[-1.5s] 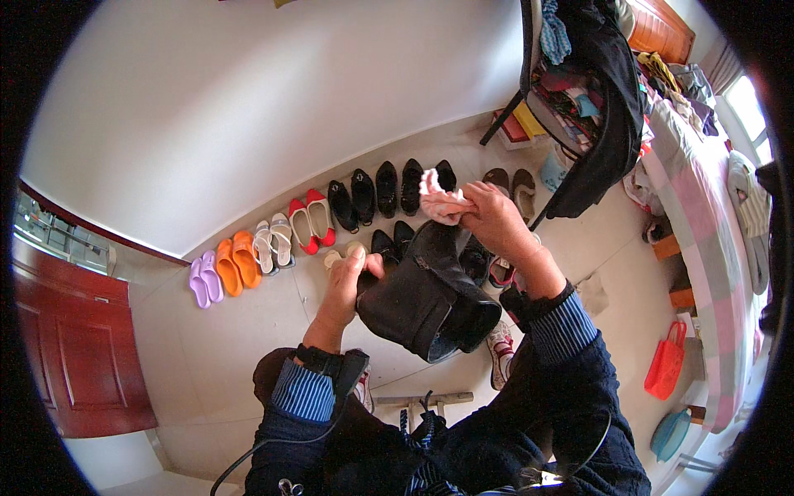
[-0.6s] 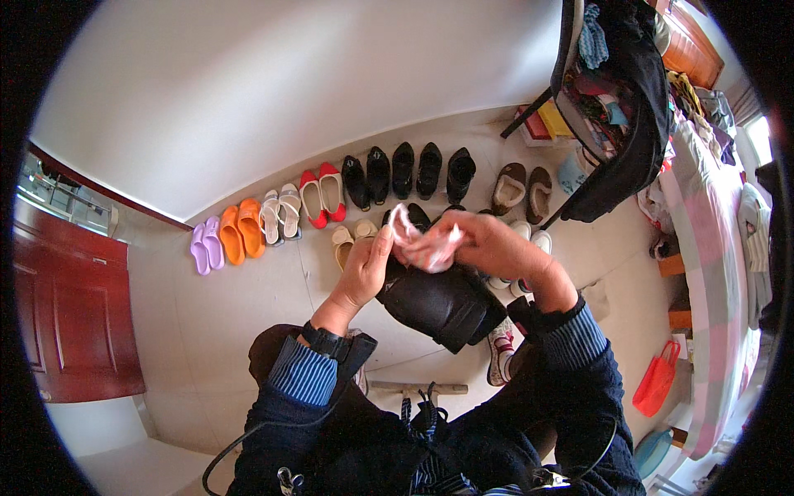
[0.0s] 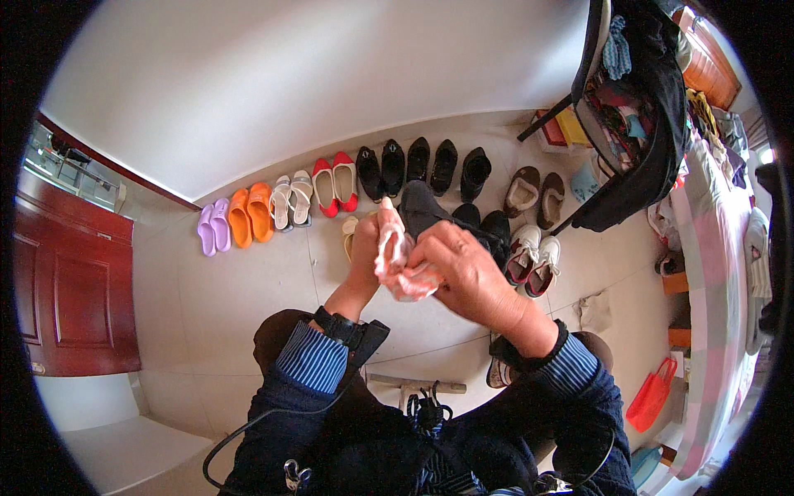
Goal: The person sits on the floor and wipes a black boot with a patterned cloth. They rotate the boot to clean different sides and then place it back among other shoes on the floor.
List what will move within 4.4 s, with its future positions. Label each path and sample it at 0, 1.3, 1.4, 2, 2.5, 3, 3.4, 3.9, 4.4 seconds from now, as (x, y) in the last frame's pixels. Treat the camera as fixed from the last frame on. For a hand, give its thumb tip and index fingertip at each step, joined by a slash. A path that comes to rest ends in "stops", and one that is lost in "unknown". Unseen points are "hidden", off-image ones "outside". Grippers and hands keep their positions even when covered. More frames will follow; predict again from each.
black leather ankle boot: (424, 216) (422, 202) (433, 191) (423, 217) (421, 222) (419, 186) (407, 191) (380, 190) (407, 199)
pink and white patterned cloth: (402, 260) (384, 241) (399, 225) (476, 176) (447, 169) (385, 223) (379, 239) (448, 190) (471, 162)
left hand: (389, 203)/(399, 232) (350, 201)/(370, 224) (349, 203)/(366, 222) (373, 204)/(394, 217) (380, 210)/(400, 210) (374, 210)/(395, 207) (372, 209)/(400, 205) (337, 201)/(360, 192) (364, 203)/(383, 193)
right hand: (435, 263)/(433, 246) (425, 242)/(423, 223) (433, 236)/(432, 216) (466, 194)/(469, 186) (458, 206)/(450, 182) (421, 233)/(408, 218) (419, 239)/(413, 222) (452, 214)/(451, 196) (467, 188)/(468, 161)

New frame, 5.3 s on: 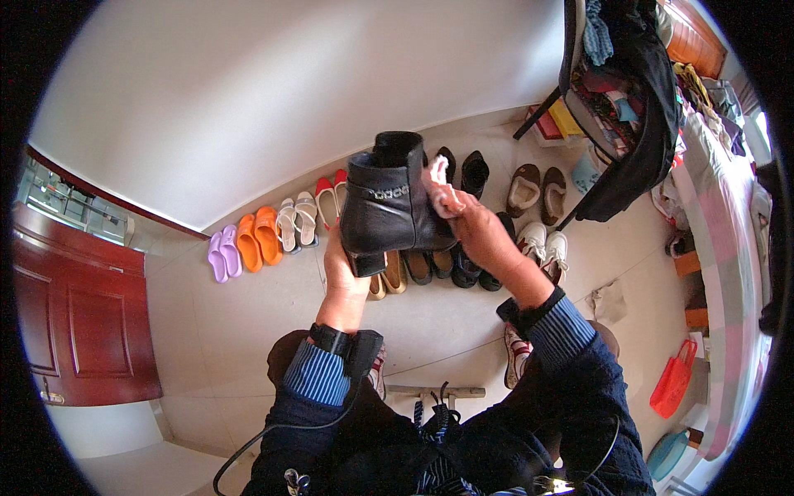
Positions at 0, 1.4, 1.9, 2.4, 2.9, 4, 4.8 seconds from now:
black leather ankle boot: (390, 211) (402, 219) (429, 234) (428, 241) (411, 241) (438, 259) (418, 255)
pink and white patterned cloth: (440, 188) (459, 189) (443, 175) (453, 174) (433, 189) (412, 262) (442, 204)
left hand: (335, 219)/(358, 207) (342, 217)/(363, 206) (363, 211)/(372, 235) (371, 220)/(392, 226) (355, 217)/(376, 223) (380, 214)/(395, 235) (365, 216)/(394, 230)
right hand: (461, 214)/(448, 188) (453, 209)/(451, 156) (474, 207)/(454, 187) (471, 208)/(458, 177) (463, 213)/(443, 202) (438, 271)/(425, 259) (463, 225)/(450, 197)

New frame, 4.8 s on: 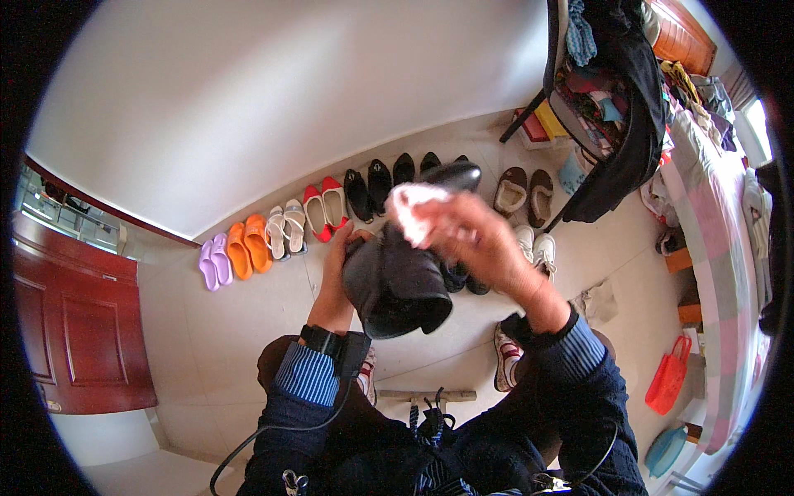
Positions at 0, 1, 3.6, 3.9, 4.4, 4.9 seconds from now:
black leather ankle boot: (399, 260) (400, 239) (359, 191) (361, 189) (361, 208) (392, 223)
pink and white patterned cloth: (418, 211) (466, 152) (374, 221) (350, 257) (400, 197) (450, 166)
left hand: (347, 223)/(375, 236) (354, 238)/(381, 231) (361, 231)/(379, 224) (357, 231)/(382, 222) (359, 230)/(384, 226) (378, 232)/(393, 241)
right hand: (440, 231)/(425, 204) (469, 177)/(465, 152) (386, 242)/(378, 217) (367, 275)/(347, 255) (410, 224)/(395, 193) (450, 188)/(445, 152)

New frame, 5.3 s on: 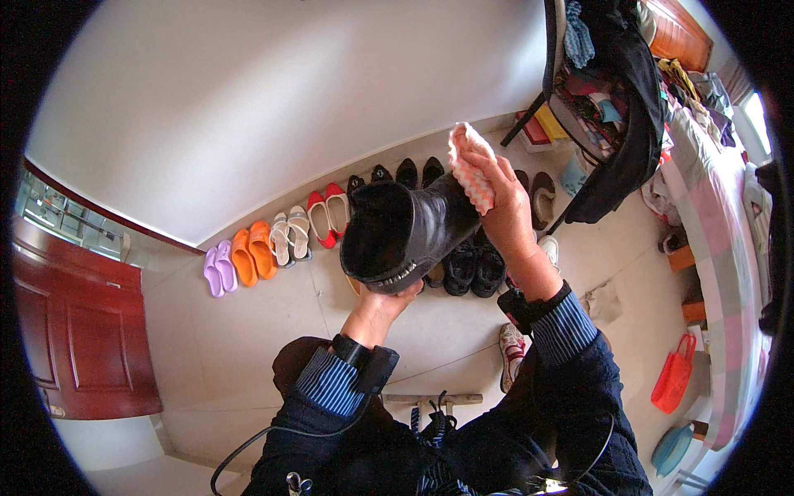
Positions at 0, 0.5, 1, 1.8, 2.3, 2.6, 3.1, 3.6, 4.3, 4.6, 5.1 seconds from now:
black leather ankle boot: (409, 231) (412, 246) (422, 267) (434, 282) (429, 292) (427, 293) (409, 267) (406, 231) (419, 272) (405, 278) (405, 274)
pink and white patterned cloth: (471, 165) (437, 191) (455, 189) (456, 206) (412, 268) (414, 266) (407, 255) (397, 271) (472, 181) (419, 253) (420, 255)
left hand: (379, 239)/(399, 242) (377, 239)/(400, 225) (356, 227)/(388, 248) (367, 226)/(392, 259) (370, 228)/(391, 255) (376, 230)/(388, 253) (354, 220)/(372, 243) (336, 220)/(360, 240) (350, 223)/(373, 248) (335, 224)/(362, 249) (344, 228)/(366, 253)
right hand: (464, 190)/(466, 154) (448, 219)/(427, 191) (462, 207)/(444, 184) (455, 235)/(435, 211) (435, 289)/(401, 275) (436, 270)/(410, 258) (416, 281)/(398, 247) (415, 287)/(385, 266) (471, 203)/(461, 177) (430, 285)/(409, 270) (433, 290)/(408, 274)

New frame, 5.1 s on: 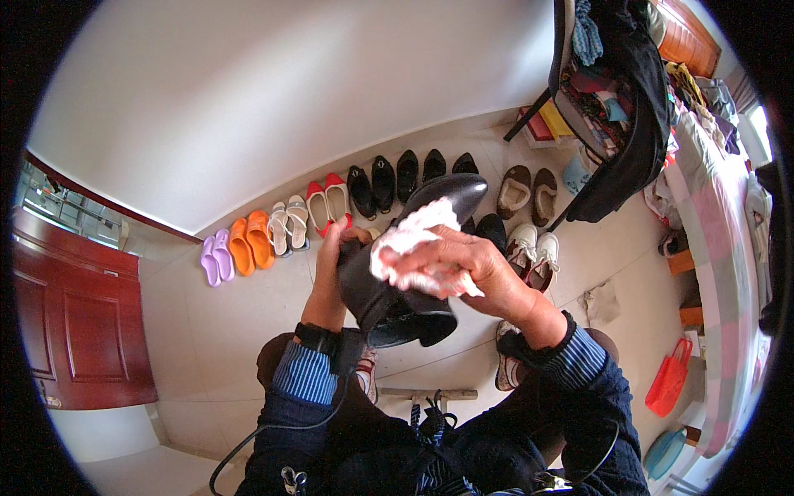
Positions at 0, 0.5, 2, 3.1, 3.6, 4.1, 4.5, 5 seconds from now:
black leather ankle boot: (403, 268) (404, 266) (411, 267) (415, 260) (413, 250) (400, 250) (396, 240) (401, 231)
pink and white patterned cloth: (419, 249) (421, 244) (417, 236) (435, 210) (503, 161) (450, 232) (435, 200) (461, 172)
left hand: (342, 219)/(364, 245) (346, 217)/(374, 243) (360, 229)/(379, 238) (374, 247)/(371, 225) (382, 261)/(358, 224) (353, 229)/(378, 228) (364, 243)/(384, 225) (393, 251)/(396, 229)
right hand: (431, 285)/(406, 268) (429, 273)/(415, 262) (424, 254)/(410, 247) (435, 225)/(422, 218) (498, 168)/(492, 156) (470, 227)/(452, 226) (436, 216)/(426, 197) (458, 190)/(450, 160)

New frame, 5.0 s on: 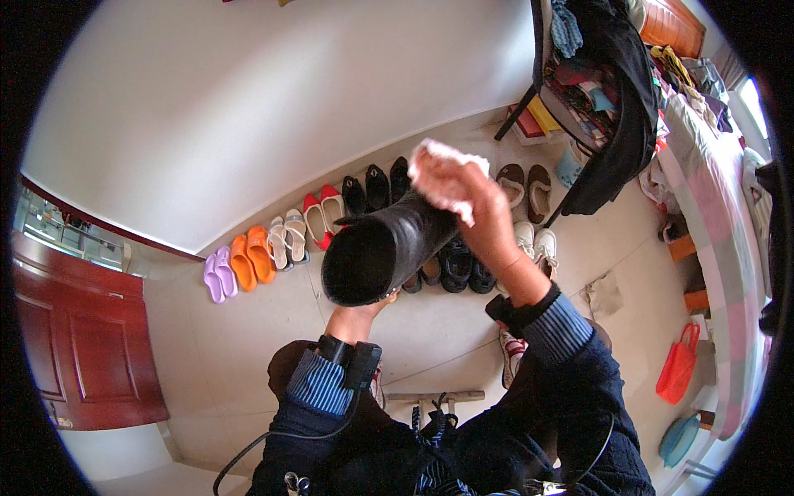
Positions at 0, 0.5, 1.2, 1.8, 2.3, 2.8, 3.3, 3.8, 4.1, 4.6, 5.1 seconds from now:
black leather ankle boot: (393, 238) (374, 230) (374, 234) (369, 238) (391, 237) (359, 233) (372, 227) (364, 228) (365, 230) (384, 255) (391, 272)
pink and white patterned cloth: (444, 176) (440, 168) (430, 172) (386, 219) (428, 184) (408, 199) (401, 210) (509, 151) (508, 162) (500, 171) (410, 226)
left hand: (387, 259)/(389, 237) (353, 232)/(369, 233) (349, 237)/(367, 224) (371, 227)/(375, 208) (394, 251)/(392, 231) (347, 229)/(366, 225) (402, 261)/(394, 233) (333, 250)/(351, 246) (317, 257)/(344, 244) (317, 234)/(350, 239) (338, 233)/(372, 237)
right hand: (442, 194)/(432, 165) (444, 176)/(431, 163) (445, 174)/(436, 153) (388, 226)/(377, 210) (424, 200)/(421, 179) (416, 209)/(410, 185) (397, 228)/(389, 207) (517, 129)/(494, 130) (516, 140)/(497, 149) (507, 153)/(490, 146) (409, 246)/(400, 220)

